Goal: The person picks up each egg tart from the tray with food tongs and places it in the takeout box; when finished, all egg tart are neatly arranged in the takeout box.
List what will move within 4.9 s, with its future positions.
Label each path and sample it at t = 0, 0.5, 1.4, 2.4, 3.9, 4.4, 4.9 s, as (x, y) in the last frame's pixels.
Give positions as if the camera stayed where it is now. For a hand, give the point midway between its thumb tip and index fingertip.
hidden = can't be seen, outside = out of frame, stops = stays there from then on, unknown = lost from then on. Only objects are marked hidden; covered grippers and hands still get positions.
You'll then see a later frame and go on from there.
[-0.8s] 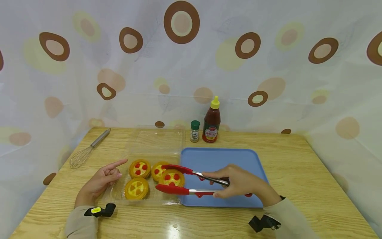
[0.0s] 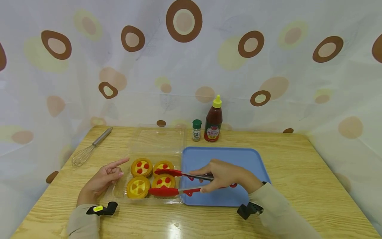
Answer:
red-tipped metal tongs: (189, 183) (189, 184) (190, 183) (223, 186) (287, 170) (285, 168) (286, 167)
right hand: (199, 180) (199, 180) (201, 180) (234, 183) (292, 168) (289, 165) (288, 165)

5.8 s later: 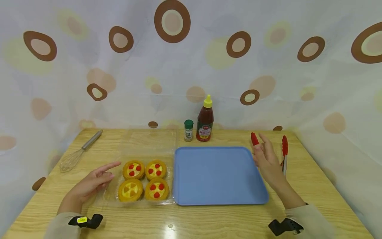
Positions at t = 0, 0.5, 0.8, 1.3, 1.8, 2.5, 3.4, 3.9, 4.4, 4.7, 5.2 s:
egg tart with red toppings: (157, 190) (157, 190) (157, 190) (157, 190) (157, 190) (157, 190) (157, 190) (157, 187) (158, 175) stops
clear plastic takeout box: (143, 175) (143, 175) (143, 175) (143, 175) (143, 174) (140, 178) (140, 180) (142, 176) (144, 164) stops
left hand: (124, 167) (123, 168) (121, 169) (119, 171) (110, 164) (101, 163) (106, 181) (110, 176) (115, 168) (114, 167) (112, 165)
right hand: (258, 139) (215, 137) (202, 135) (197, 134) (194, 129) (184, 147) (179, 181) (177, 179) (178, 168) stops

